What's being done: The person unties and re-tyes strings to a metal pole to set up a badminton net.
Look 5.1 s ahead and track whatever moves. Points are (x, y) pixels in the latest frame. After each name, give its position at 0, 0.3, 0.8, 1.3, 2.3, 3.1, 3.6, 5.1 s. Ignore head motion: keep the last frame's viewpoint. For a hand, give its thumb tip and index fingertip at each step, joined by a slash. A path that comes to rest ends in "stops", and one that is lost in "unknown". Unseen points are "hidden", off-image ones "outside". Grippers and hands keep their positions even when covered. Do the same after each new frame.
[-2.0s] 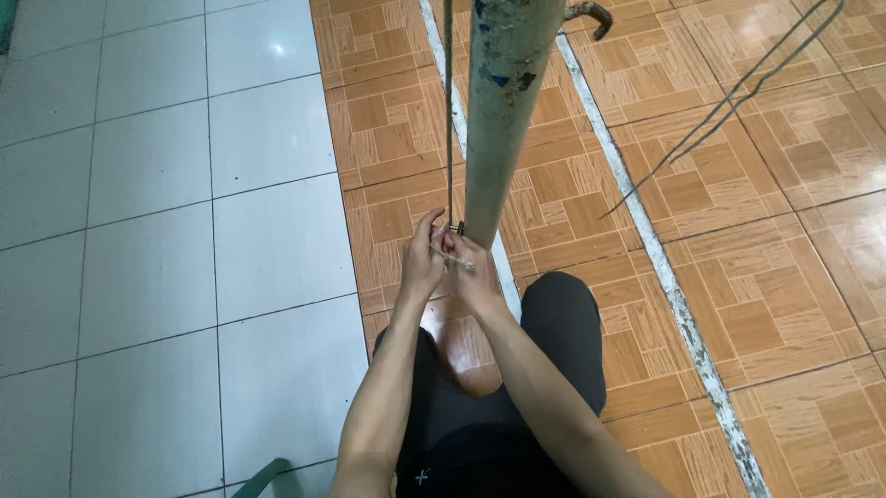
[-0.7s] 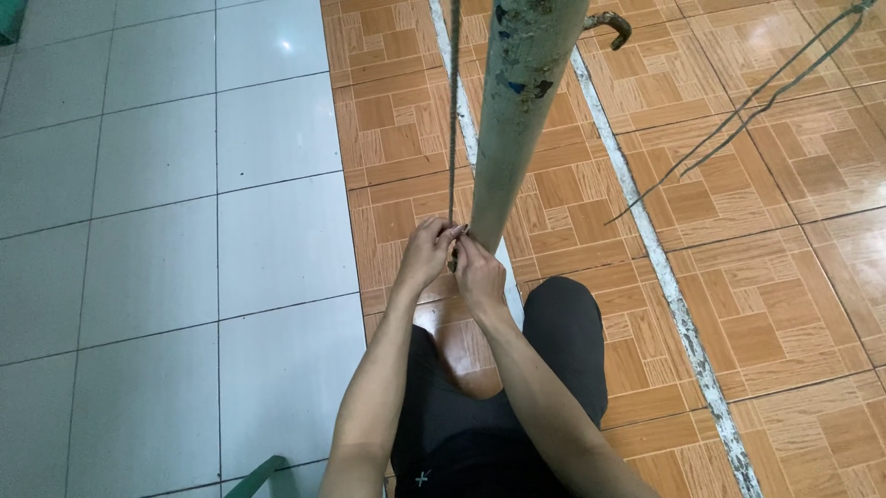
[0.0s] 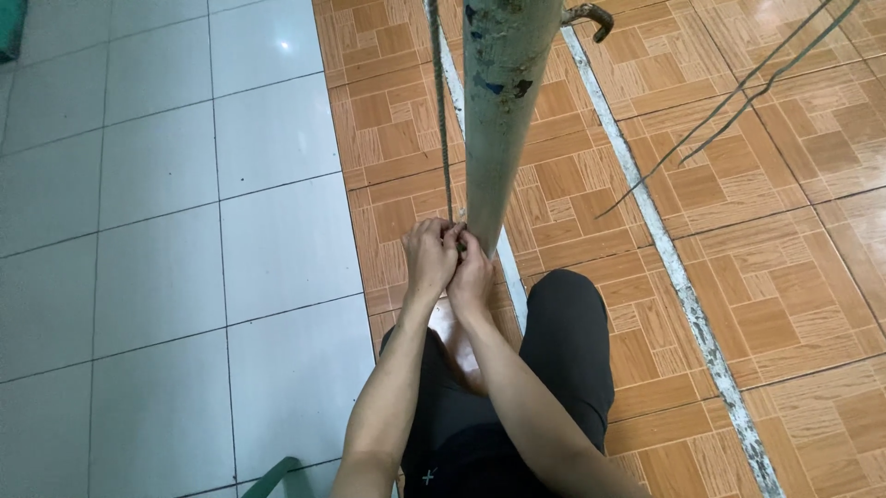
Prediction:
left hand: (458, 231)/(455, 232) (457, 233)/(455, 233) (433, 251)/(446, 219) (446, 242)/(447, 229) stops
right hand: (452, 251)/(455, 232) (455, 248)/(454, 231) (451, 243)/(453, 233) (445, 244)/(447, 235) (462, 252)/(456, 258) (449, 249)/(448, 264) (448, 243)/(452, 230) (450, 244)/(450, 240)

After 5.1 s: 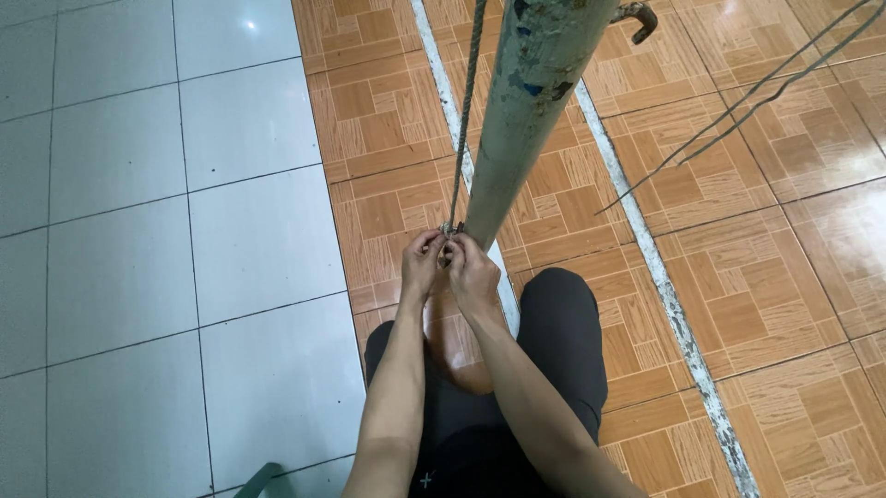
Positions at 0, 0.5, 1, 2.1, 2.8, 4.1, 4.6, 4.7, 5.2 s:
thin white string: (741, 108) (741, 108) (741, 108) (741, 108) (734, 93) (575, 143) (533, 136) (528, 143) (531, 112)
left hand: (445, 237)/(445, 233) (450, 241)/(445, 245) (450, 239)/(449, 240) (530, 245)/(532, 238) (786, 22)/(802, 3) (558, 152)/(572, 132) (527, 196)/(538, 165) (525, 202)/(534, 175) (446, 150)/(440, 126)
right hand: (451, 244)/(451, 239) (449, 244)/(450, 236) (443, 248)/(445, 243) (566, 217)/(562, 205) (799, 40)/(826, 14) (572, 107)/(571, 105) (527, 131)/(520, 127) (527, 132)/(519, 126) (532, 124)/(522, 113)

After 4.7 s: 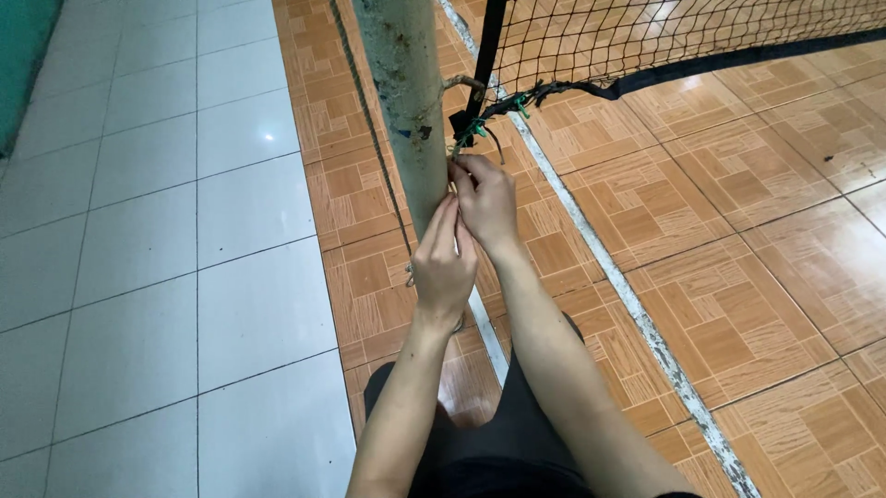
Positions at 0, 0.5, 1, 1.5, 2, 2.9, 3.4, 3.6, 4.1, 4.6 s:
thin white string: (454, 177) (457, 158) (459, 156) (457, 171) (450, 188) (430, 200) (419, 209) (412, 208) (412, 208) (418, 215)
black badminton net: (651, 36) (651, 38) (651, 32) (662, 27) (645, 43) (651, 55) (632, 46) (628, 48) (645, 47) (644, 43)
left hand: (456, 218)/(457, 197) (392, 187)/(385, 170) (431, 163)/(434, 162) (410, 158)/(413, 164) (396, 204)/(404, 211) (419, 228)/(425, 238) (401, 225)/(416, 232) (399, 206)/(408, 222) (401, 211)/(403, 176) (406, 219)/(409, 220)
right hand: (452, 169)/(446, 166) (458, 165)/(449, 158) (452, 160)/(439, 155) (458, 178)/(450, 171) (448, 211)/(441, 201) (416, 221)/(409, 208) (423, 222)/(421, 211) (422, 227)/(417, 221) (420, 230)/(408, 224) (443, 248)/(438, 243)

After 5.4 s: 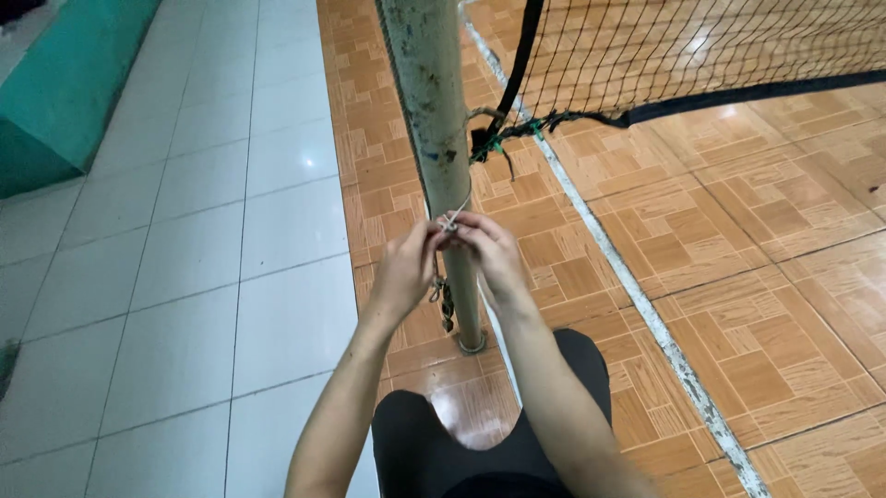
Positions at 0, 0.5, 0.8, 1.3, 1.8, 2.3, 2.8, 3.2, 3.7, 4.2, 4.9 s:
thin white string: (448, 223) (452, 218) (450, 230) (446, 232) (442, 235) (443, 236) (448, 231) (447, 233) (439, 216) (437, 206) (445, 206)
left hand: (446, 236)/(447, 234) (441, 240)/(447, 239) (434, 241)/(442, 236) (436, 240)/(443, 236) (432, 246)/(440, 242) (429, 244)/(440, 240) (432, 240)/(445, 234) (427, 236)/(444, 231) (409, 210)/(422, 204) (414, 216)/(430, 211) (410, 200)/(420, 202)
right hand: (460, 230)/(452, 213) (450, 227)/(462, 205) (455, 234)/(448, 230) (459, 253)/(460, 242) (457, 315)/(457, 321) (454, 297)/(444, 280) (448, 235)/(453, 229) (457, 247)/(449, 244) (469, 239)/(453, 235) (444, 213)/(447, 223) (462, 225)/(458, 217)

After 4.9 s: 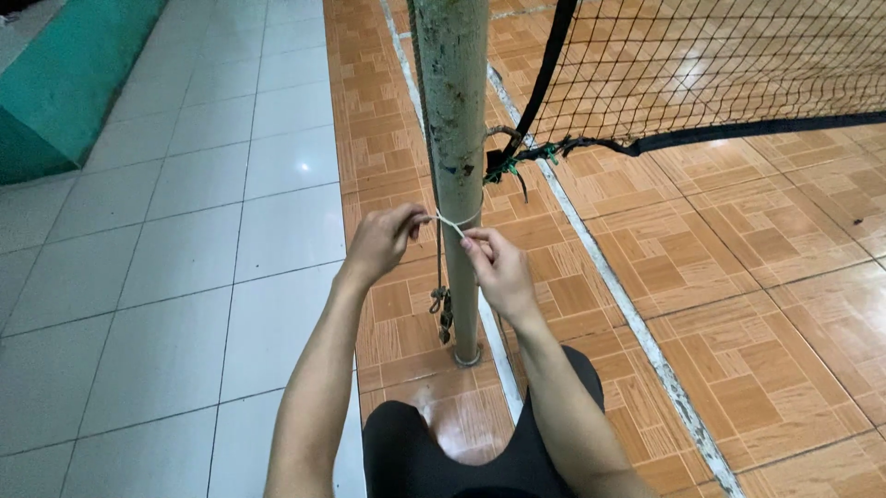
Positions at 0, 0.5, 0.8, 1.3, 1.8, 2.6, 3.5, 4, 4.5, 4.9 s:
left hand: (418, 219)/(428, 221) (451, 249)/(461, 255) (441, 245)/(446, 239) (449, 259)/(449, 248) (421, 249)/(430, 257) (447, 259)/(452, 255) (415, 252)/(426, 257) (407, 224)/(423, 235) (433, 235)/(432, 212) (435, 241)/(441, 228)
right hand: (468, 244)/(464, 237) (441, 268)/(438, 269) (465, 238)/(459, 232) (449, 244)/(454, 237) (458, 250)/(457, 247) (466, 252)/(459, 247) (466, 261)/(459, 260) (440, 237)/(438, 232) (454, 234)/(439, 216) (442, 237)/(438, 228)

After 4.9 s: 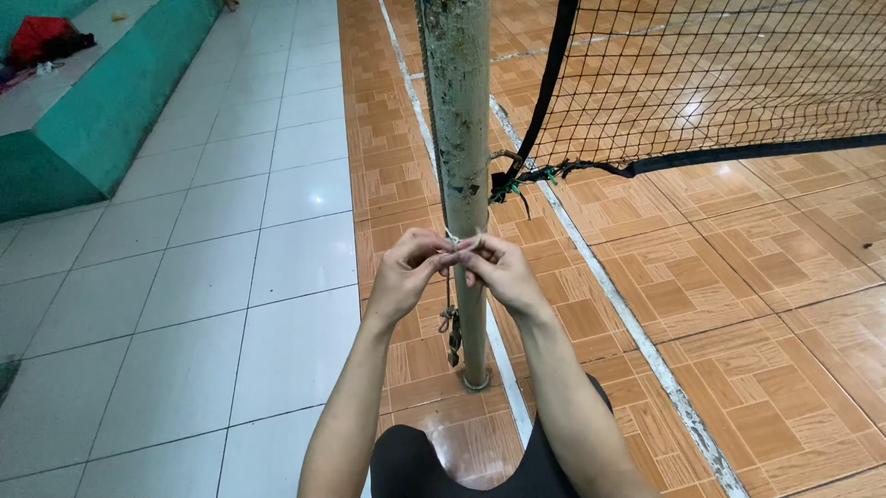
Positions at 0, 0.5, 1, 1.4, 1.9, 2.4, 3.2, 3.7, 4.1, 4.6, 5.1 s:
left hand: (447, 255)/(453, 243) (446, 257)/(451, 258) (445, 250)/(449, 249) (445, 254)/(447, 252) (443, 249)/(444, 248) (445, 246)/(443, 249) (447, 257)/(445, 251) (429, 220)/(429, 220) (428, 199)/(422, 204) (421, 195)/(416, 201) (430, 212)/(424, 204)
right hand: (454, 251)/(450, 242) (459, 241)/(459, 237) (459, 245)/(456, 242) (456, 265)/(448, 257) (458, 257)/(451, 249) (468, 261)/(461, 256) (481, 258)/(471, 256) (474, 266)/(472, 267) (475, 286)/(460, 282) (470, 284)/(454, 280) (452, 257)/(446, 268)

